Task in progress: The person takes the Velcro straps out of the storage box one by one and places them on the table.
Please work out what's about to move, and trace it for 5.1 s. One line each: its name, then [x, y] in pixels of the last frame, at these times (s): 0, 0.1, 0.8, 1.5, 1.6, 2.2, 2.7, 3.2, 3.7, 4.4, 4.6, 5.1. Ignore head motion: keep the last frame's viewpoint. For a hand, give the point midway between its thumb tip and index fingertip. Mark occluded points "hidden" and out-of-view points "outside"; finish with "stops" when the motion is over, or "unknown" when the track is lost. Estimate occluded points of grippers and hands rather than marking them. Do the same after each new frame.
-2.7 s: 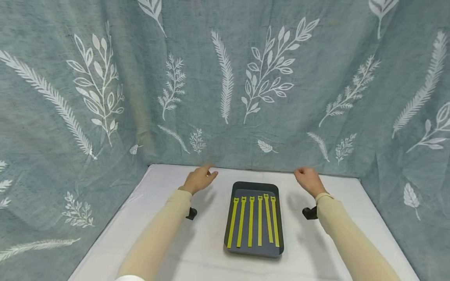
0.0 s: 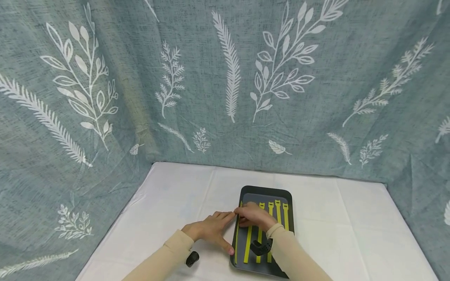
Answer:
yellow Velcro strap: [237, 233] [237, 233] [236, 232] [237, 237] [237, 237] [244, 224] [249, 215] [246, 220] [245, 216] [253, 205] [256, 204] [267, 197]
left hand: [226, 227] [226, 227] [228, 226] [227, 227] [227, 226] [228, 225] [228, 225] [227, 223] [229, 231] [231, 216] [231, 211] [231, 218]
right hand: [226, 210] [226, 210] [228, 208] [226, 210] [226, 210] [236, 200] [240, 193] [237, 199] [236, 195] [242, 184] [245, 181] [258, 176]

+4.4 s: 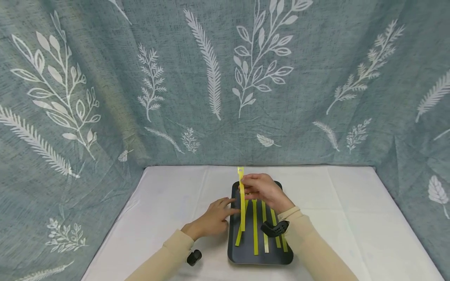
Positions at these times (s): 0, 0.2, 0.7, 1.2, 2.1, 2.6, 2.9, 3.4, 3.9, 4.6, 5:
yellow Velcro strap: [243, 200] [247, 198] [260, 189] [279, 191] [301, 203] [301, 215] [300, 219] [299, 218] [299, 220] [292, 215] [292, 215]
right hand: [232, 180] [235, 177] [247, 171] [264, 171] [286, 181] [287, 193] [285, 198] [285, 201] [286, 199] [270, 170] [251, 177]

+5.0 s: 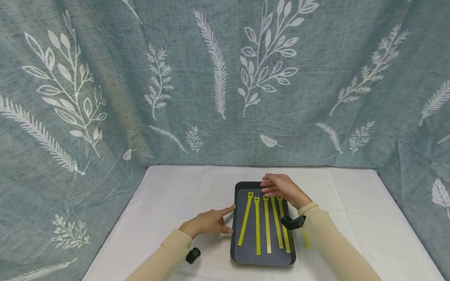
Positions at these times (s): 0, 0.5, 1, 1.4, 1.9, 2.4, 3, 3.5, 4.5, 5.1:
yellow Velcro strap: [245, 219] [245, 219] [245, 219] [242, 218] [237, 222] [235, 224] [236, 226] [237, 227] [242, 218] [245, 203]
right hand: [255, 176] [245, 189] [241, 196] [235, 199] [228, 205] [226, 207] [226, 211] [227, 211] [233, 202] [237, 189]

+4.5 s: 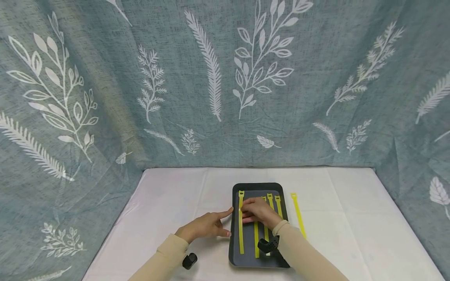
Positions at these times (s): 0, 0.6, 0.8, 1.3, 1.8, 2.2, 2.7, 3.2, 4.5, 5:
yellow Velcro strap: [240, 222] [244, 207] [243, 200] [255, 184] [264, 175] [281, 174] [305, 180] [313, 197] [311, 218] [311, 218]
right hand: [231, 205] [235, 192] [237, 187] [245, 173] [253, 161] [268, 158] [289, 165] [297, 181] [297, 202] [296, 203]

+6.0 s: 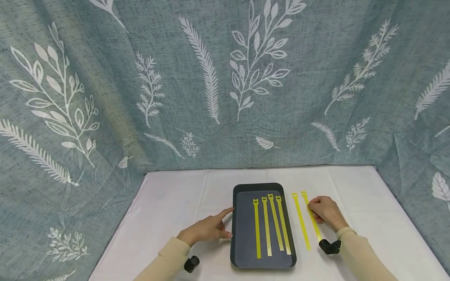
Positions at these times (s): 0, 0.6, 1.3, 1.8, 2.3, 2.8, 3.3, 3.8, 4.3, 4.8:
yellow Velcro strap: [257, 228] [257, 228] [257, 228] [257, 228] [257, 228] [257, 228] [254, 230] [243, 235] [235, 237] [234, 239]
right hand: [298, 205] [300, 197] [283, 165] [264, 170] [255, 184] [248, 202] [241, 206] [233, 211] [226, 216] [224, 217]

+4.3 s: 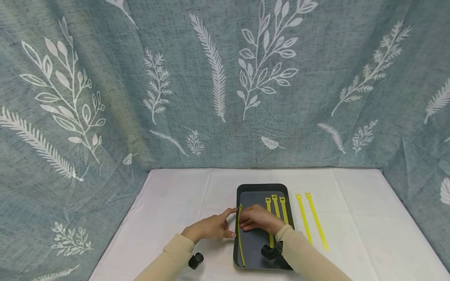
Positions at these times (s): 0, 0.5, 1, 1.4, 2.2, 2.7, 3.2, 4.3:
yellow Velcro strap: [239, 236] [237, 237] [238, 238] [239, 238] [245, 225] [249, 203] [254, 190] [285, 168]
right hand: [229, 215] [228, 216] [229, 216] [231, 216] [235, 203] [239, 185] [244, 170] [272, 149]

